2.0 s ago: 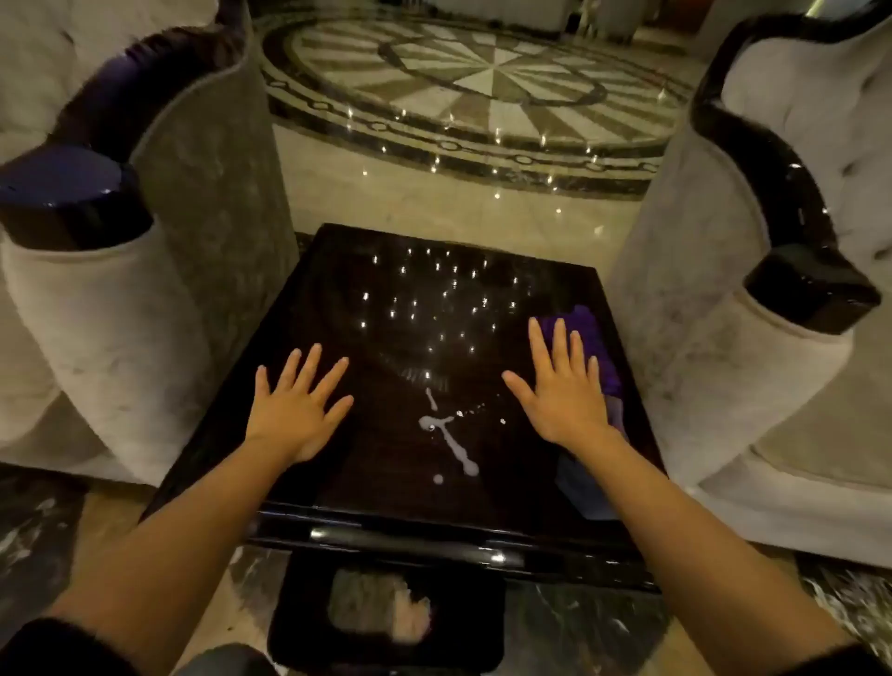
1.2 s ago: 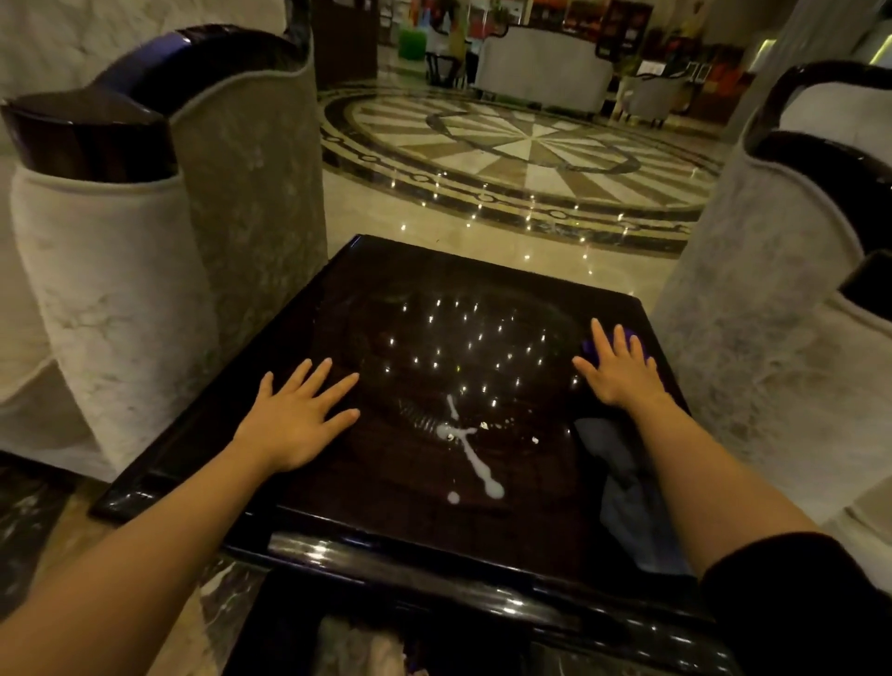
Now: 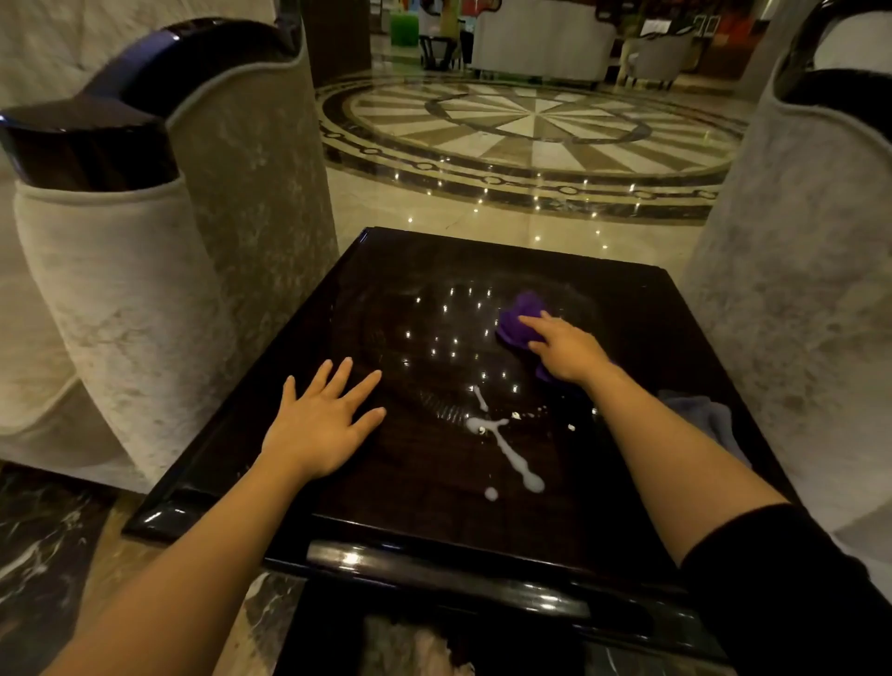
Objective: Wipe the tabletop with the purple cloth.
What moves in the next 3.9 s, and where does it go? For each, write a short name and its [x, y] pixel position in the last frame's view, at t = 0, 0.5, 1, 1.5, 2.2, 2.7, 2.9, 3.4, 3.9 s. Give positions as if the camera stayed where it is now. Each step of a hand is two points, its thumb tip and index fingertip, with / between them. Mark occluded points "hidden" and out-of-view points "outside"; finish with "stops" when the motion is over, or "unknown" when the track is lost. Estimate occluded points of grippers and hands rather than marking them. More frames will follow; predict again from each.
purple cloth: [527, 329] [450, 395] [420, 555] outside [569, 400] [528, 414] [489, 460] outside outside
left hand: [381, 405]/[377, 364] [380, 407]/[375, 366] [379, 408]/[373, 365] [374, 408]/[373, 367] [376, 407]/[373, 364] [375, 408]/[374, 366] [376, 408]/[373, 367] [376, 407]/[373, 368] [341, 399]/[335, 365]
right hand: [530, 340]/[519, 312] [467, 401]/[439, 371] [447, 532]/[408, 498] [446, 638]/[409, 581] [575, 372]/[574, 340] [538, 406]/[527, 371] [511, 442]/[491, 402] [421, 628]/[389, 592] [422, 604]/[382, 549]

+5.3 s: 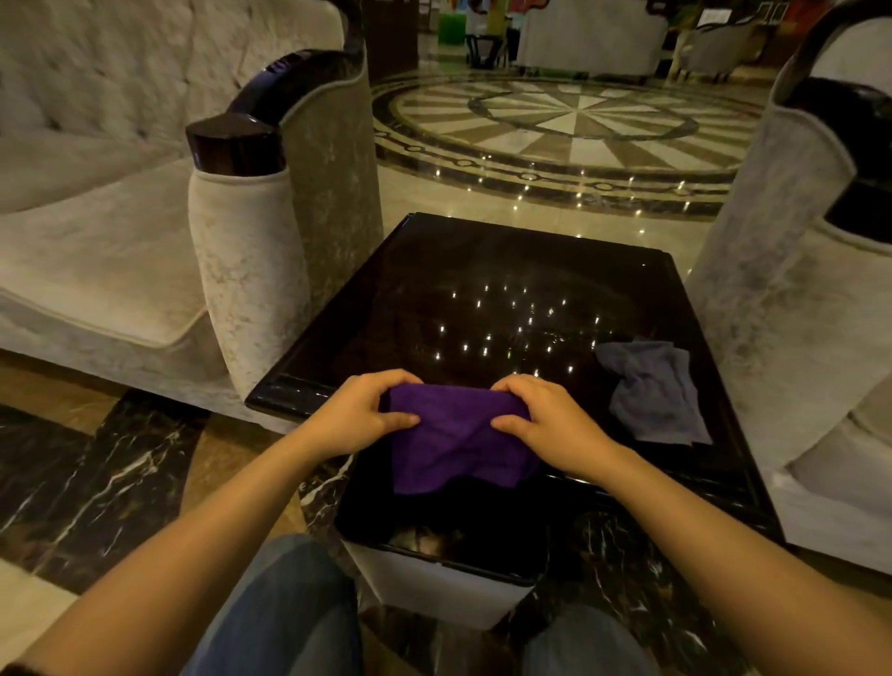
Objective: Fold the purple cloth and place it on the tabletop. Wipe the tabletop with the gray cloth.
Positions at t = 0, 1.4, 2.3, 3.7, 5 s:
purple cloth: [457, 436] [466, 388] [624, 265] [631, 293] [631, 293]
gray cloth: [655, 390] [655, 390] [655, 390] [617, 346] [490, 328]
left hand: [421, 418]/[434, 391] [448, 361]/[448, 353] [422, 325]/[424, 302] stops
right hand: [484, 412]/[478, 393] [491, 412]/[456, 367] [616, 290]/[622, 268] [594, 356]/[613, 332] [520, 346]/[497, 316]

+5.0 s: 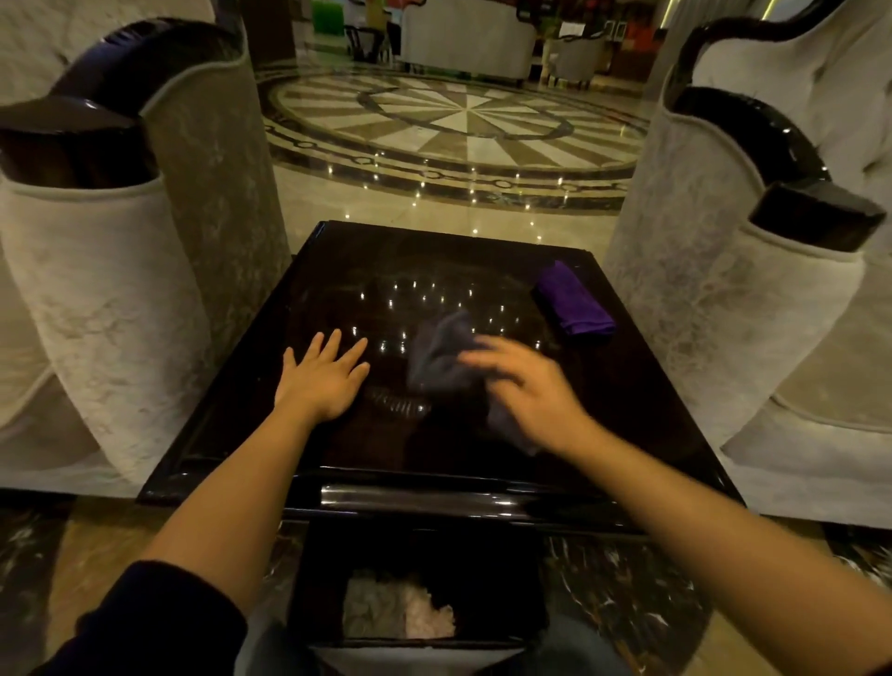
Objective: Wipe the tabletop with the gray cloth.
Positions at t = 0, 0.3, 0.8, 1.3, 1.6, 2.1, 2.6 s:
gray cloth: [467, 369] [511, 338] [441, 334] [394, 438] [406, 493] [600, 373] [594, 380]
left hand: [362, 363]/[360, 333] [363, 361]/[359, 334] [359, 359]/[358, 332] [356, 364]/[358, 334] [358, 359]/[358, 333] [358, 357]/[358, 331] [370, 333]/[365, 306]
right hand: [493, 379]/[463, 348] [498, 339]/[511, 309] [431, 345]/[419, 318] [409, 457]/[367, 434] [433, 488]/[387, 476] [578, 378]/[590, 348] [558, 349]/[586, 309]

